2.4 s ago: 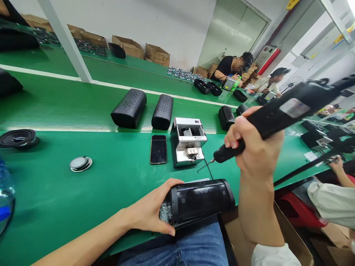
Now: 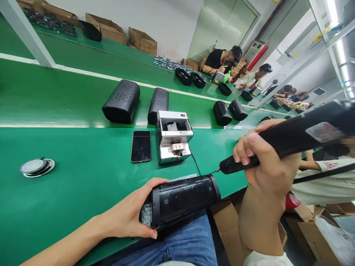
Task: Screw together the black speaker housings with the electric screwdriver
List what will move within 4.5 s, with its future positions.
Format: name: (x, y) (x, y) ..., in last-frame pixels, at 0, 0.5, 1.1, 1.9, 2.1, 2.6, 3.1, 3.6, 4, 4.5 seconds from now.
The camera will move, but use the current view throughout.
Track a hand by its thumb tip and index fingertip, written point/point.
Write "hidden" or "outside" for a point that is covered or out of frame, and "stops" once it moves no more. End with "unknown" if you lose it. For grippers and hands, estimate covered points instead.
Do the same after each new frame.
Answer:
black electric screwdriver: (288, 138) (252, 152) (282, 151) (231, 103) (231, 99) (235, 98) (262, 118) (268, 109) (239, 104) (242, 103)
right hand: (247, 133)/(261, 131) (219, 154)/(230, 152) (246, 156)/(247, 142) (198, 98)/(208, 106) (196, 100)/(206, 103) (199, 103)/(209, 103) (226, 117)/(239, 115) (258, 92)/(272, 93) (203, 102)/(214, 108) (201, 102)/(210, 109)

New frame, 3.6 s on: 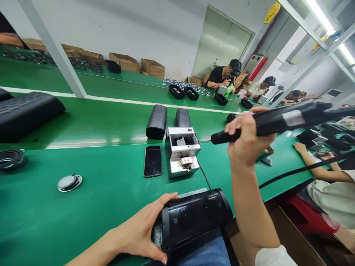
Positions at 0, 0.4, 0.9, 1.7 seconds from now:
black electric screwdriver: (266, 124) (237, 123) (240, 121) (247, 122)
right hand: (254, 110)/(267, 110) (206, 122)/(216, 126) (205, 122)/(213, 127) (214, 123)/(224, 126)

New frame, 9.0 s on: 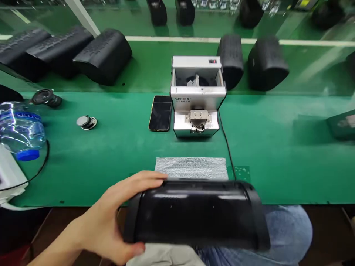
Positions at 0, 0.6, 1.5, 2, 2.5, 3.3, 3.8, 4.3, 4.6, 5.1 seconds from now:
black speaker housing with grille: (197, 214) (198, 184) (197, 184) (193, 184) (191, 186) (195, 186) (194, 182) (193, 179) (199, 182) (198, 185)
left hand: (145, 241)/(159, 185) (170, 200)/(159, 154) (172, 200)/(161, 156) (171, 196)/(162, 156) (169, 196)/(161, 157) (168, 197)/(163, 159) unknown

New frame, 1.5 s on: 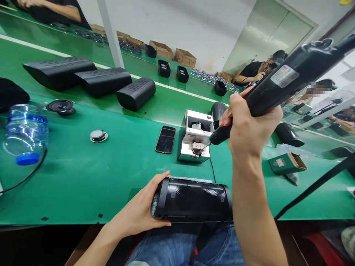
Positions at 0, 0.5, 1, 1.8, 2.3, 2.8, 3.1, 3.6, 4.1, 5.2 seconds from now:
black electric screwdriver: (269, 90) (323, 149) (337, 163) (306, 163) (287, 165) outside (324, 117) (271, 92) (285, 95) (298, 156)
right hand: (229, 91)/(239, 104) (309, 122)/(324, 119) (330, 137)/(347, 132) (260, 155)/(274, 156) (265, 152)/(262, 159) outside/(354, 147) (268, 103)/(276, 118) (235, 78)/(240, 98) (237, 87)/(249, 104) (254, 152)/(271, 153)

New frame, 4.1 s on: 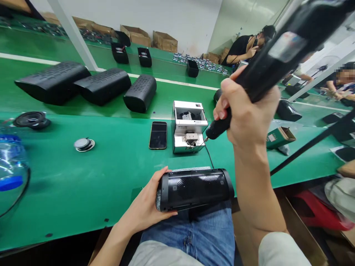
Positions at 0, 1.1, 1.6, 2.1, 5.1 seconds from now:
black electric screwdriver: (266, 68) (283, 132) outside (285, 91) hidden
right hand: (216, 67)/(232, 85) (243, 135)/(259, 133) outside (280, 66)/(284, 77) unknown

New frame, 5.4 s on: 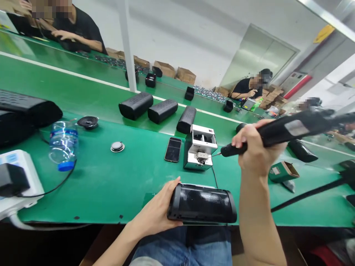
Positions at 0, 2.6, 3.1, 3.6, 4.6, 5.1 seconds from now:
black electric screwdriver: (275, 133) hidden hidden (250, 126) (312, 182) (334, 254)

